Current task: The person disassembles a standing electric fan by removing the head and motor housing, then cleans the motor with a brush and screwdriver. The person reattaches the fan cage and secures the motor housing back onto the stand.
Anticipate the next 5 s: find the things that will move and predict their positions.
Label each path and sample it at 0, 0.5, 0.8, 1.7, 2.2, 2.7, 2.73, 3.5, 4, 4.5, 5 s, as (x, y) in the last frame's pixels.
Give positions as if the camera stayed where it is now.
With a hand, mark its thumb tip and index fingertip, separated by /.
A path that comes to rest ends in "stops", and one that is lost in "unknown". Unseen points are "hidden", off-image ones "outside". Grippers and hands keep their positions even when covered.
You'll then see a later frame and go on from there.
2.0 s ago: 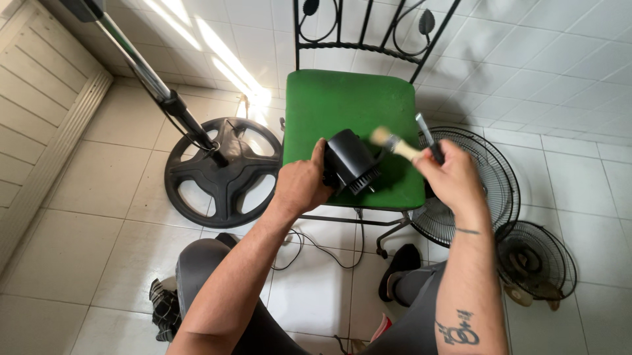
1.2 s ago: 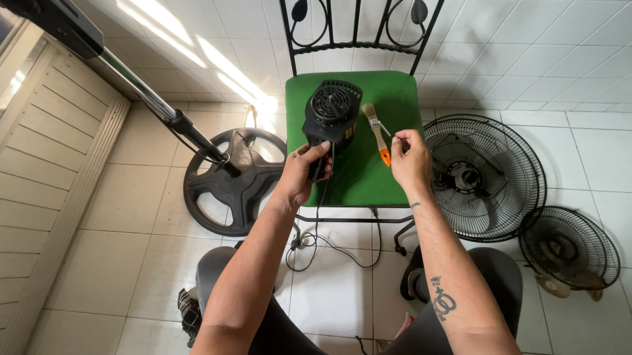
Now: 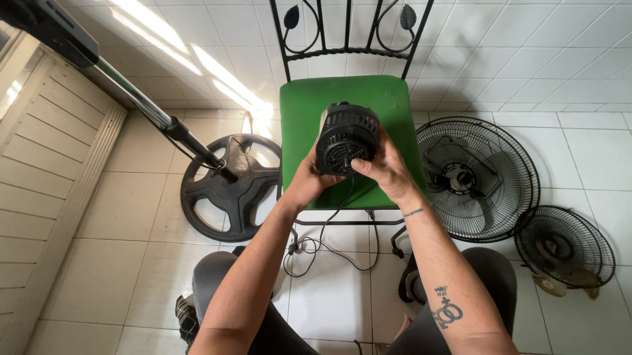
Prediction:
black fan motor head: (347, 141) (345, 147) (341, 143) (332, 116) (330, 102) (332, 102) (333, 102) (322, 105) stops
left hand: (339, 180)/(334, 137) (329, 150)/(319, 138) (321, 146)/(318, 143) (318, 115)/(312, 101) (316, 99)/(311, 93) (320, 113)/(300, 107) (320, 115)/(299, 108) (414, 184)/(413, 153) (442, 207)/(436, 190) (432, 214)/(417, 199) (433, 200)/(438, 186)
right hand: (353, 167)/(361, 117) (361, 134)/(353, 134) (358, 126)/(352, 130) (352, 92)/(354, 108) (345, 76)/(352, 96) (357, 92)/(361, 106) (359, 93)/(363, 106) (436, 164)/(439, 164) (462, 210)/(471, 217) (478, 227)/(489, 245) (478, 231)/(477, 234)

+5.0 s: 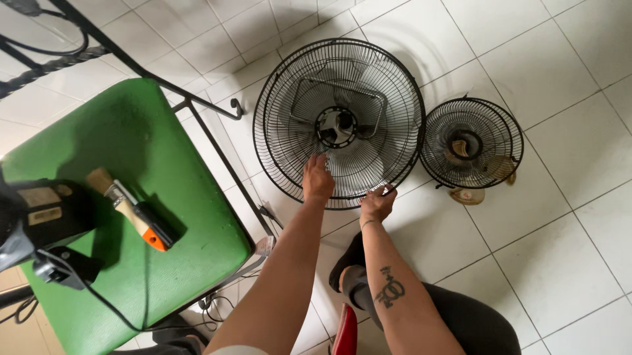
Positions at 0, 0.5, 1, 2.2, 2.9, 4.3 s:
large black rear fan grille: (338, 125) (351, 117) (363, 123) (80, 241) (83, 239) (94, 229)
left hand: (324, 174)/(325, 155) (337, 167)/(339, 148) (353, 195)/(351, 159) (151, 323)/(157, 298) (155, 314)/(163, 297) (38, 281)/(37, 284)
right hand: (382, 184)/(385, 184) (405, 180)/(405, 179) (460, 206)/(467, 202) (250, 223)/(252, 224) (250, 226)/(253, 223) (247, 229)/(249, 231)

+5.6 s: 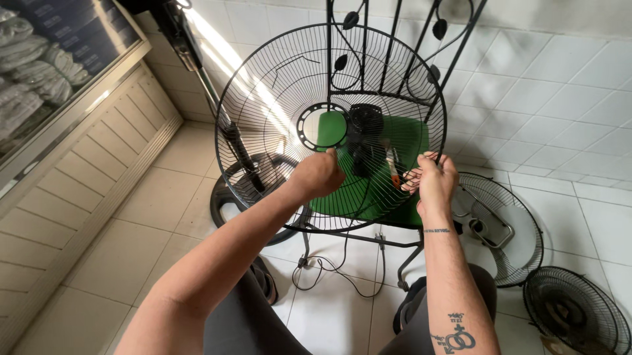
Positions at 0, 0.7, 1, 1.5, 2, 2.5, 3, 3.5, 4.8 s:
large black rear fan grille: (327, 128) (326, 125) (326, 130) (334, 128) (336, 126) (354, 106) (289, 58) outside outside
left hand: (335, 165)/(328, 161) (336, 187)/(331, 181) (334, 176)/(327, 181) (300, 128)/(303, 129) (280, 112)/(298, 119) (221, 148)/(219, 151) (167, 141)/(188, 143) (43, 73)/(72, 92) (64, 90)/(86, 110)
right hand: (424, 155)/(425, 155) (424, 156)/(424, 157) (422, 157)/(425, 158) (430, 158)/(432, 161) (433, 161)/(434, 164) (457, 165)/(458, 161) (427, 134)/(430, 122) (307, 44)/(312, 29) (260, 61)/(277, 57)

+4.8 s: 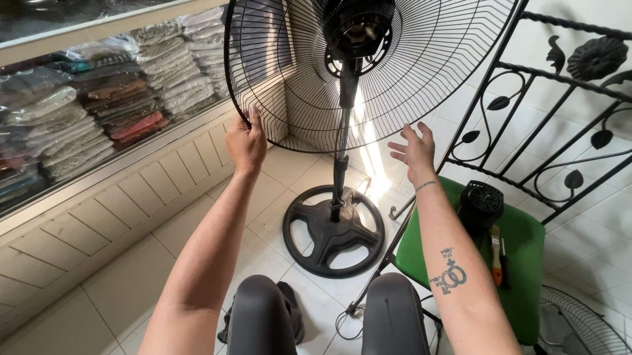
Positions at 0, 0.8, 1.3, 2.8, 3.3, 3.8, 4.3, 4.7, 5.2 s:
black-handled screwdriver: (505, 263) (505, 263) (505, 263) (505, 263) (505, 263) (505, 263) (505, 263) (505, 263) (523, 263)
large black rear fan grille: (359, 44) (350, 41) (355, 41) (347, 95) stops
left hand: (254, 106)/(257, 123) (250, 104)/(260, 116) (251, 103)/(259, 116) (293, 181)/(314, 182) (334, 198)/(364, 201) (356, 210)/(376, 215) (379, 222)/(379, 230) (380, 215)/(381, 225) (375, 214)/(384, 219)
right hand: (407, 126)/(419, 125) (367, 25)/(370, 39) (366, 34)/(369, 38) (362, 158)/(370, 149) (366, 223)/(367, 214) (369, 229)/(374, 227) (384, 235)/(390, 228) (510, 278)/(526, 267) (510, 273)/(525, 258)

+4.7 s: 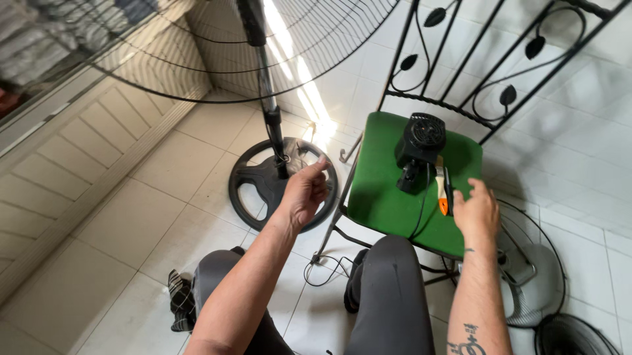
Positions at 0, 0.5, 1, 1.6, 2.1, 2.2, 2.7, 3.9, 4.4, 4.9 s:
black-handled screwdriver: (448, 191) (462, 178) (335, 201) (334, 198) (325, 202) (325, 200) (311, 127) outside outside outside
large black rear fan grille: (232, 15) (232, 15) (232, 15) (232, 15) (232, 15) (232, 15) (232, 15) outside outside outside
left hand: (322, 159)/(326, 168) (314, 157)/(325, 162) (307, 162)/(318, 166) (304, 161)/(317, 165) (313, 162)/(320, 168) (313, 158)/(319, 164) (278, 103)/(282, 111) (230, 83)/(250, 106) (223, 73)/(250, 96) (226, 74)/(249, 97)
right hand: (456, 193)/(469, 179) (455, 189)/(468, 171) (354, 209)/(354, 184) (353, 209)/(351, 187) (332, 208)/(331, 167) (330, 203)/(327, 159) (314, 130)/(308, 87) outside outside outside

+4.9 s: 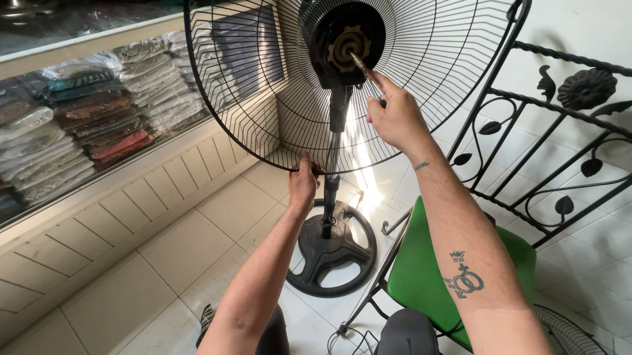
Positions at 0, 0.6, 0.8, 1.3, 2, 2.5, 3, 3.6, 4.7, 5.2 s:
black-handled screwdriver: (381, 100) (373, 104) (371, 107) (365, 107) (361, 103) (360, 95) (363, 90) stops
right hand: (370, 99)/(369, 69) (363, 104)/(363, 78) (360, 107)/(360, 82) (356, 107)/(357, 85) (356, 106)/(356, 85) (358, 102)/(364, 91) (371, 97)/(374, 86) (362, 96)/(380, 95) (359, 98)/(387, 90) (359, 96)/(384, 91)

